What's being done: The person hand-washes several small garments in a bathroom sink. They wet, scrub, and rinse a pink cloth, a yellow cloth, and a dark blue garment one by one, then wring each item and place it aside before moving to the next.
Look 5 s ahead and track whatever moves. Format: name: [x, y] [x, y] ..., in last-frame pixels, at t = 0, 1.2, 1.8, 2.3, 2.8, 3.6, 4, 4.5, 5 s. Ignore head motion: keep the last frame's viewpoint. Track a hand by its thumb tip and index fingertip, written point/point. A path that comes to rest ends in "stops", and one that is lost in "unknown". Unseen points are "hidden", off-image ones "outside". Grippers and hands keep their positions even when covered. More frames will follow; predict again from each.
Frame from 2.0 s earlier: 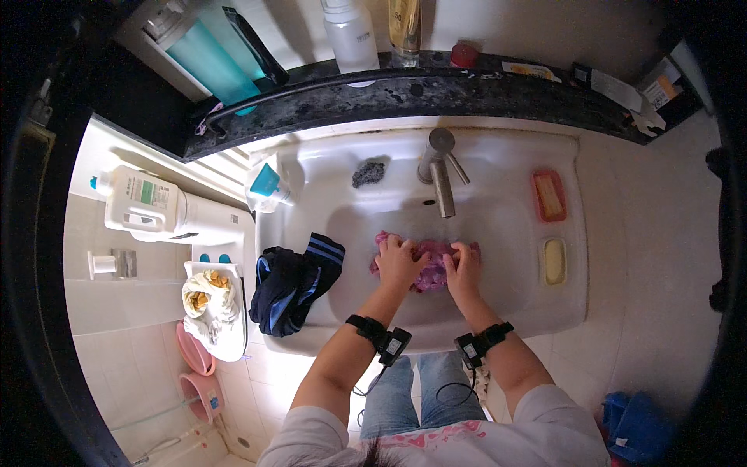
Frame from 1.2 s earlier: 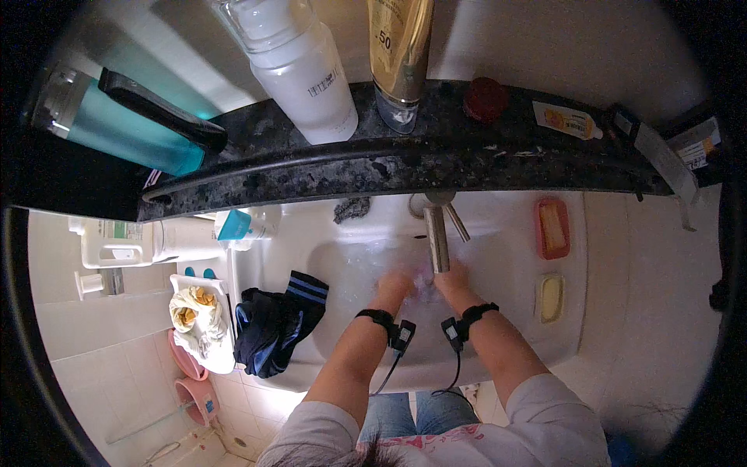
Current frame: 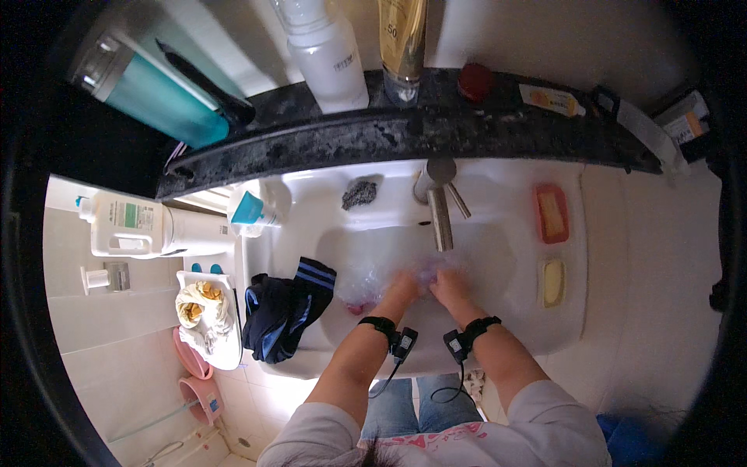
pink garment: [423, 280] [429, 290] [399, 296] [437, 301] [424, 309] [431, 289] [413, 267] [462, 316] hidden
left hand: [420, 296]/[417, 275] [385, 269]/[381, 250] [330, 285]/[316, 269] [390, 278]/[391, 263] [388, 285]/[389, 248] [352, 288]/[333, 228] [280, 245]/[279, 244] [147, 207]/[213, 177] unknown
right hand: [431, 284]/[433, 269] [467, 266]/[483, 255] [513, 268]/[521, 258] [542, 260]/[555, 228] [478, 281]/[473, 250] [520, 254]/[523, 219] [523, 231]/[523, 205] [667, 194]/[626, 165] unknown

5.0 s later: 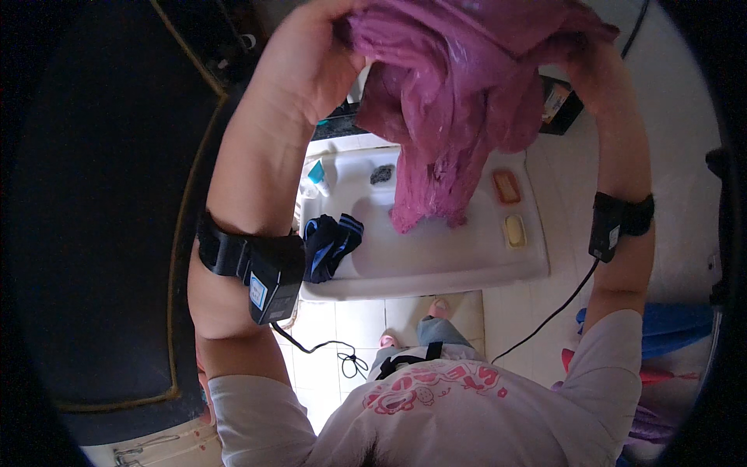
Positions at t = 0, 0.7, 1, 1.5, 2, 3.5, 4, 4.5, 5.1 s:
pink garment: [455, 88] [422, 211] [421, 223] [422, 238] [421, 248] [411, 195] [400, 175] [483, 160] [429, 201]
left hand: outside [406, 240]/[399, 215] [414, 242]/[416, 215] [418, 258]/[418, 233] [412, 255]/[412, 245] [416, 193]/[410, 169] [389, 233]/[349, 182] [430, 226]/[434, 199] [416, 187]/[414, 161]
right hand: [584, 20]/[558, 10] [452, 215]/[463, 197] [439, 238]/[437, 214] [437, 248]/[433, 231] [439, 258]/[439, 251] [403, 184]/[412, 162] [400, 137]/[410, 116] [508, 89]/[503, 73] [457, 201]/[454, 185]

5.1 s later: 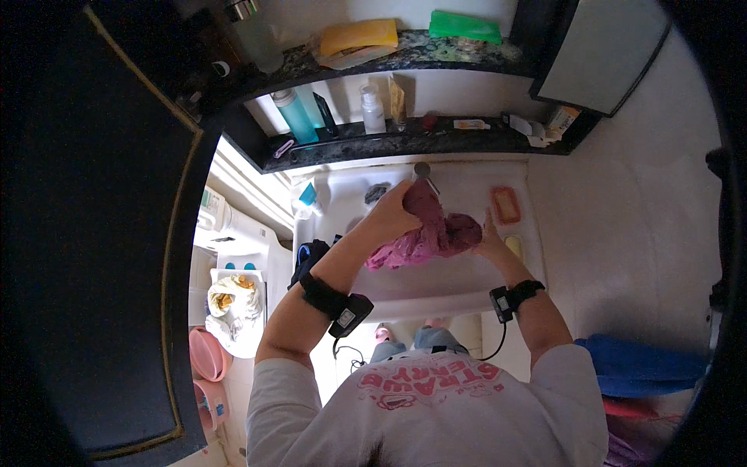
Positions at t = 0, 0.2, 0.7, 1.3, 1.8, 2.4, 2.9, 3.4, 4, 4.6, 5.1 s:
pink garment: [430, 231] [419, 228] [396, 236] [412, 219] [423, 225] [432, 239] [430, 233] [425, 227] [406, 233] [413, 236] [409, 275]
left hand: [417, 221]/[414, 191] [420, 211]/[421, 177] [408, 222]/[382, 164] [397, 216]/[390, 203] [418, 216]/[413, 202] [417, 253]/[417, 225] [403, 226]/[423, 223] [368, 233]/[407, 226] [418, 188]/[432, 219] [437, 219]/[425, 220] [440, 238]/[427, 234]
right hand: [459, 230]/[456, 209] [430, 252]/[448, 178] [385, 209]/[405, 159] [450, 199]/[425, 194] [443, 234]/[425, 224] [448, 220]/[433, 212] [446, 223]/[433, 216] [437, 219]/[442, 204] [414, 274]/[407, 267] [398, 268]/[392, 263] [384, 269]/[387, 268]

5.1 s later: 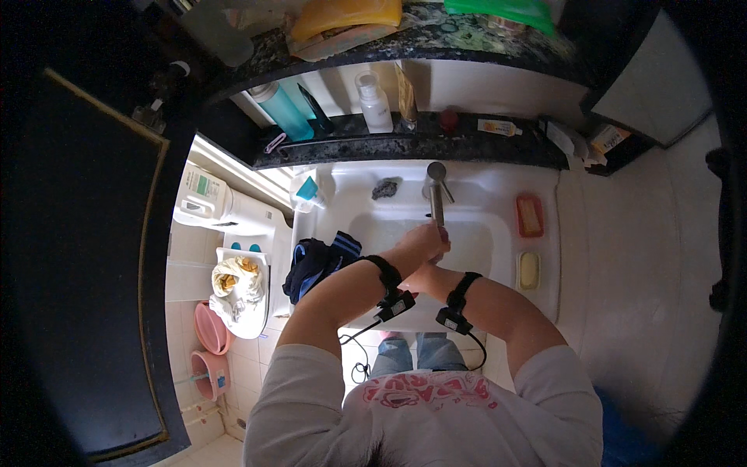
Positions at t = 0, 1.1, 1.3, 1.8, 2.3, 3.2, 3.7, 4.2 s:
pink garment: [411, 286] [445, 233] [440, 231] [405, 257] [413, 255] [430, 267] [407, 260] [225, 317]
left hand: [450, 249]/[436, 241] [408, 238]/[417, 225] [396, 222]/[424, 225] [418, 207]/[429, 211] [432, 231]/[429, 231] [432, 232]/[433, 238] [408, 280]/[399, 242] [224, 318]/[226, 316]
right hand: [384, 278]/[388, 276] [489, 211]/[459, 202] [457, 220]/[456, 205] [408, 306]/[389, 296] [392, 300]/[385, 294] [421, 311]/[414, 305] [452, 235]/[450, 213] [422, 309]/[422, 297]

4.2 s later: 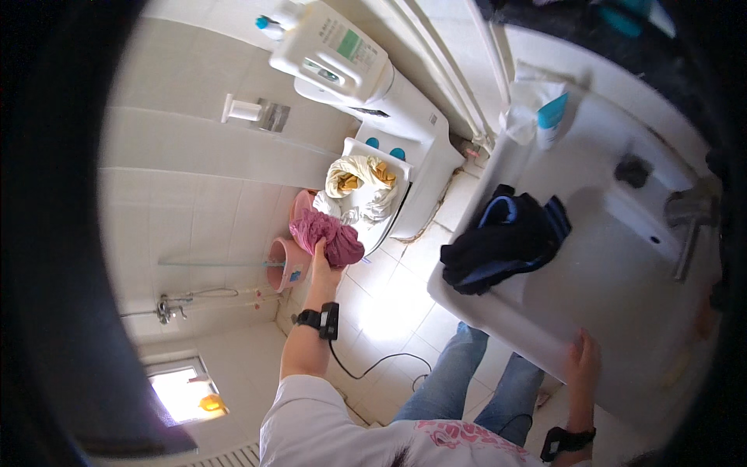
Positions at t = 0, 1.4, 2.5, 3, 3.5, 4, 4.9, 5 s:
pink garment: [327, 237] [347, 214] stops
cream and yellow garment: [361, 183] [302, 183] [597, 312] [605, 305] [645, 317] [629, 323] [631, 345] [634, 316]
left hand: [325, 238]/[329, 233] [288, 197]/[282, 190] [580, 353]/[603, 314] [575, 320]/[604, 268] [541, 269]/[547, 268] [624, 361]/[651, 334] unknown
right hand: [576, 348]/[584, 331] [565, 346]/[574, 338] [601, 359]/[654, 312] [650, 341]/[663, 327] unknown

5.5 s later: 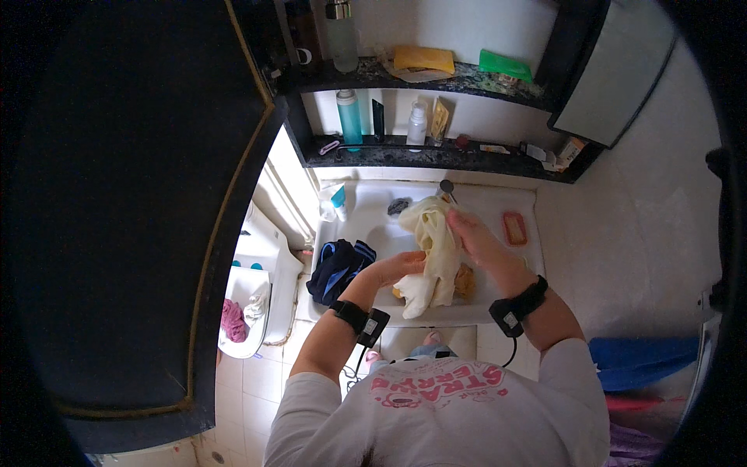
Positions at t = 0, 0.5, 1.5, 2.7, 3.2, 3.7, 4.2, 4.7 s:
cream and yellow garment: [433, 255] [429, 244] [460, 219] [428, 296] [425, 292] [426, 277] [428, 280] [428, 287]
left hand: [428, 267]/[433, 255] [413, 214]/[407, 212] [440, 190]/[424, 152] [428, 282]/[415, 273] [413, 284]/[408, 280] [431, 276]/[415, 250] [428, 285]/[416, 258] [414, 279]/[411, 278]
right hand: [451, 212]/[435, 220] [465, 233]/[453, 231] [504, 165]/[504, 164] [436, 281]/[441, 271] [438, 280]/[441, 281] [435, 286]/[451, 273] [431, 284]/[441, 264] [441, 267]/[438, 272]

